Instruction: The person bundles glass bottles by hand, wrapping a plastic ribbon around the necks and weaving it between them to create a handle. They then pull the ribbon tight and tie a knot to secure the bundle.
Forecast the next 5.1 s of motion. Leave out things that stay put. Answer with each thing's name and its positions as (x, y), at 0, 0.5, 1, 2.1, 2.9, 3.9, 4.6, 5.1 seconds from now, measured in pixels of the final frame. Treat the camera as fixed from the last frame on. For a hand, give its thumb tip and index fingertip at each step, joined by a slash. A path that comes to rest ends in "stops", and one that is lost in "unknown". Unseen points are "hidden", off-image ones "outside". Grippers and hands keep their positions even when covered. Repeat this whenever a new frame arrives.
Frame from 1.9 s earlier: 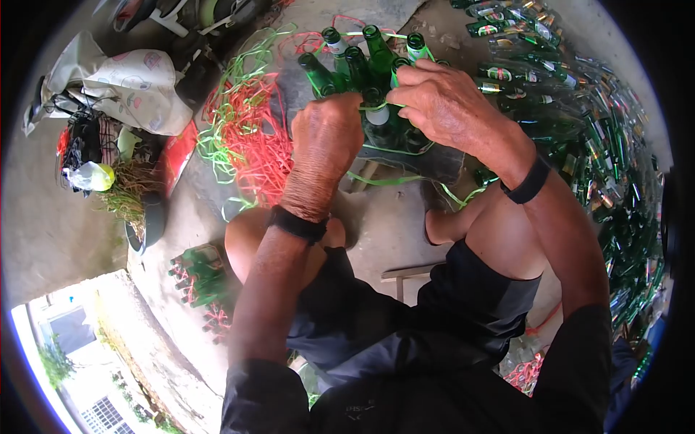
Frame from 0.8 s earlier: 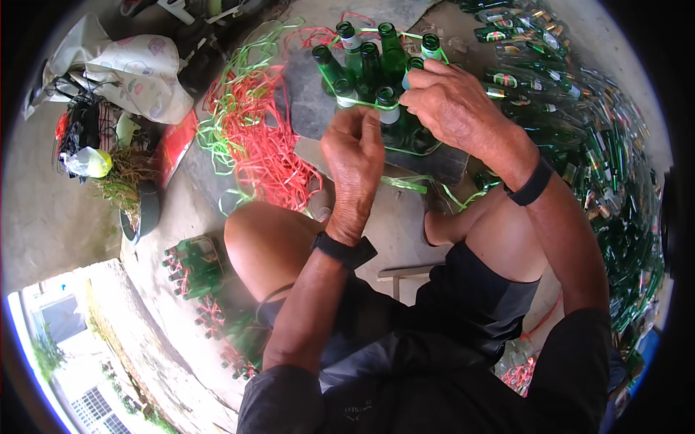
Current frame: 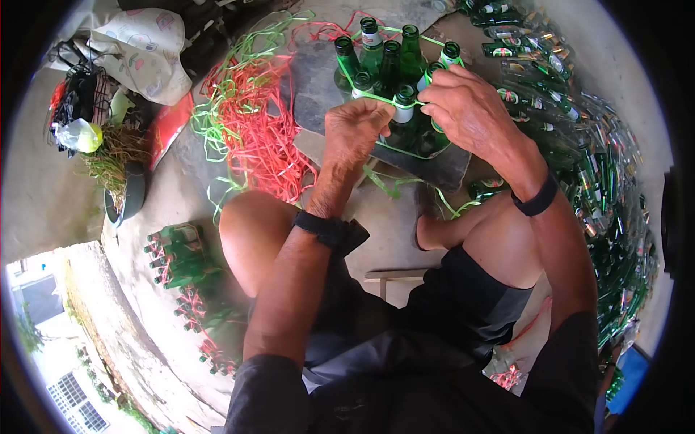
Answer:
green plastic ribbon: (389, 102) (388, 100) (386, 99) (387, 96) (391, 92) stops
left hand: (391, 109)/(391, 112) (391, 107)/(392, 110) (385, 102)/(384, 111) (383, 102)/(382, 111) (380, 98)/(388, 107) (387, 99)/(393, 104) stops
right hand: (434, 107)/(435, 107) (409, 76)/(411, 82) (393, 89)/(394, 100) (422, 79)/(409, 82) (406, 77)/(408, 68) (421, 46)/(413, 38) (399, 31)/(399, 32) (384, 30)/(375, 31)

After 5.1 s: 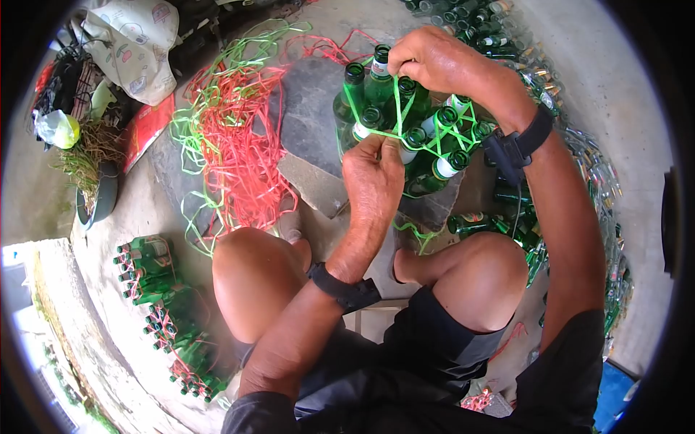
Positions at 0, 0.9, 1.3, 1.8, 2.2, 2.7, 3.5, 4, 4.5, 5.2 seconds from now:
green plastic ribbon: (399, 128) (397, 131) (397, 134) (393, 136) (391, 135) (397, 128) (384, 119) (383, 121) stops
left hand: (391, 140)/(398, 147) (395, 147)/(399, 146) (392, 145)/(394, 149) (372, 155)/(376, 154) (368, 154)/(370, 153) (367, 131)/(367, 134) (369, 89)/(366, 87) (356, 100)/(356, 95) (351, 110)/(345, 111) (351, 117)/(350, 117)
right hand: (400, 64)/(389, 63) (418, 80)/(403, 81) (420, 149)/(427, 137) (422, 145)/(427, 133) (424, 143)/(428, 132) (422, 139)/(422, 131) (423, 138)/(417, 127) (424, 138)/(419, 128) (423, 140)/(418, 130) (411, 142)/(419, 126)

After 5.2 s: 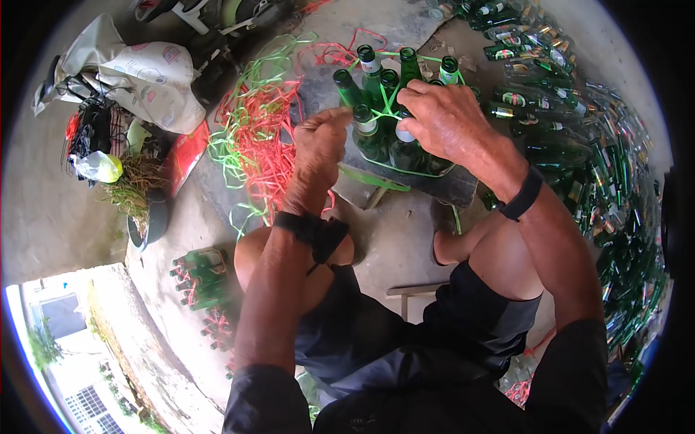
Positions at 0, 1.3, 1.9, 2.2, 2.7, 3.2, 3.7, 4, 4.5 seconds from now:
bundle of green glass bottles: (395, 111) (420, 113) (421, 109) (422, 107) (414, 112) (416, 115) (413, 110) stops
green plastic ribbon: (383, 112) (398, 132) (412, 142) (414, 142) (408, 143) (401, 142) (396, 142) (398, 140) (403, 138)
left hand: (349, 114)/(349, 114) (389, 139)/(391, 140) (409, 149)/(415, 148) (408, 150)/(413, 150) (405, 149)/(411, 149) (396, 145)/(399, 149) (393, 142)/(390, 154) stops
right hand: (406, 124)/(409, 108) (469, 112)/(471, 91) (473, 97)/(468, 78) (475, 94)/(465, 71) (455, 82)/(441, 74) (408, 130)/(402, 137) (414, 136)/(406, 145) (420, 137)/(418, 140) (427, 125)/(423, 126)

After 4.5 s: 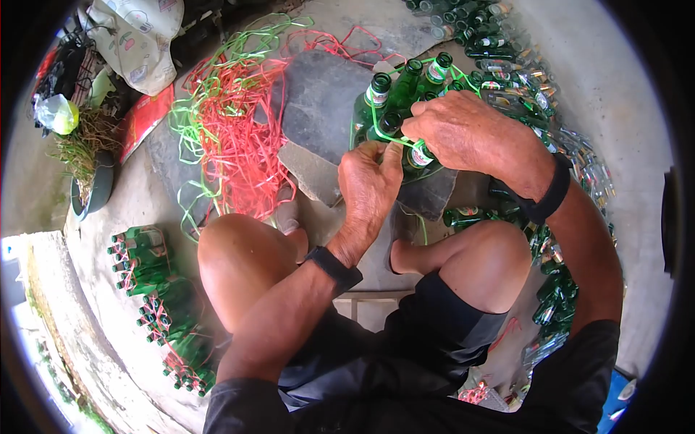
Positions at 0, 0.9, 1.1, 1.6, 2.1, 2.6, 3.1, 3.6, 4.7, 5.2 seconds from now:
green plastic ribbon: (406, 142) (417, 138) (418, 137) (416, 134) (415, 135) (414, 137) (408, 139) (405, 141) (417, 133) (403, 130)
left hand: (396, 146)/(389, 155) (406, 148)/(407, 154) (406, 147)/(410, 155) (405, 147)/(411, 157) (405, 146)/(413, 158) (404, 146)/(413, 156) (391, 155)/(396, 160) (385, 146)/(381, 160) (413, 110)/(401, 109) (395, 108)/(385, 103)
right hand: (438, 136)/(433, 136) (462, 113)/(469, 106) (465, 98)/(472, 93) (436, 88)/(445, 83) (430, 85)/(439, 88) (429, 89)/(433, 98) (449, 94)/(452, 95) (428, 151)/(439, 143) (425, 153)/(427, 140) (427, 150)/(424, 140)

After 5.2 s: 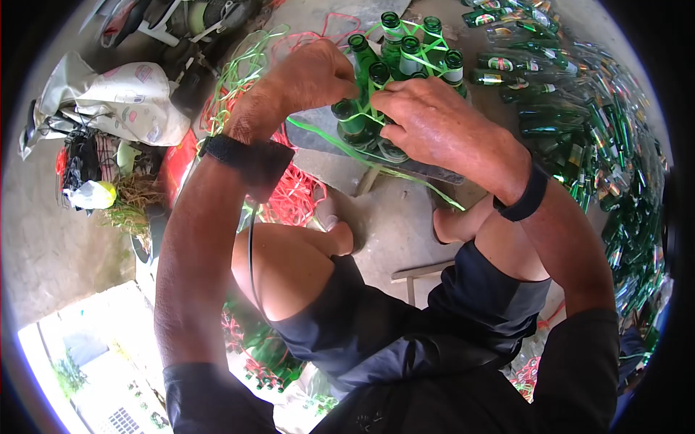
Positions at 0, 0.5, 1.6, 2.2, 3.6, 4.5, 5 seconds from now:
bundle of green glass bottles: (395, 89) (393, 90) (396, 80) (389, 78) (382, 88) (373, 92) (371, 94)
green plastic ribbon: (367, 111) (366, 110) (403, 94) (406, 95) (418, 118) (413, 127) (412, 124)
left hand: (347, 94)/(341, 92) (333, 96)/(337, 96) (386, 117)/(385, 125) (394, 117)/(395, 124) (415, 128)/(412, 117) (407, 132)/(412, 140) (410, 132)/(416, 146)
right hand: (392, 123)/(387, 113) (393, 124)/(392, 114) (443, 97)/(435, 81) (444, 89)/(444, 72) (442, 68)/(440, 54) (419, 91)/(408, 85) (424, 108)/(416, 116)

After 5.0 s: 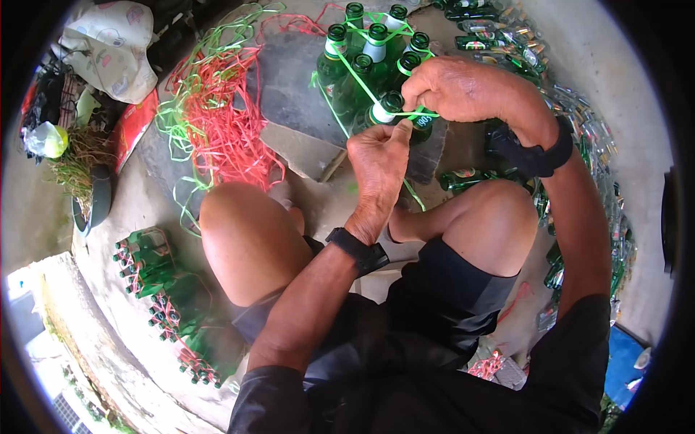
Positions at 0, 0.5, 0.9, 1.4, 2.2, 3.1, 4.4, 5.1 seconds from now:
green plastic ribbon: (408, 114) (413, 116) (408, 117) (405, 116) (407, 112) (421, 103) stops
left hand: (404, 121)/(404, 136) (413, 126)/(414, 144) (405, 118)/(404, 141) (400, 115)/(404, 145) (401, 121)/(405, 147) (413, 115)/(416, 130) (412, 113)/(418, 131) (414, 115)/(422, 132)
right hand: (428, 100)/(416, 107) (432, 107)/(415, 115) (430, 109)/(414, 118) (430, 111)/(412, 120) (438, 89)/(433, 89) (459, 70)/(466, 61) (416, 36)/(415, 35) (410, 45)/(407, 49)

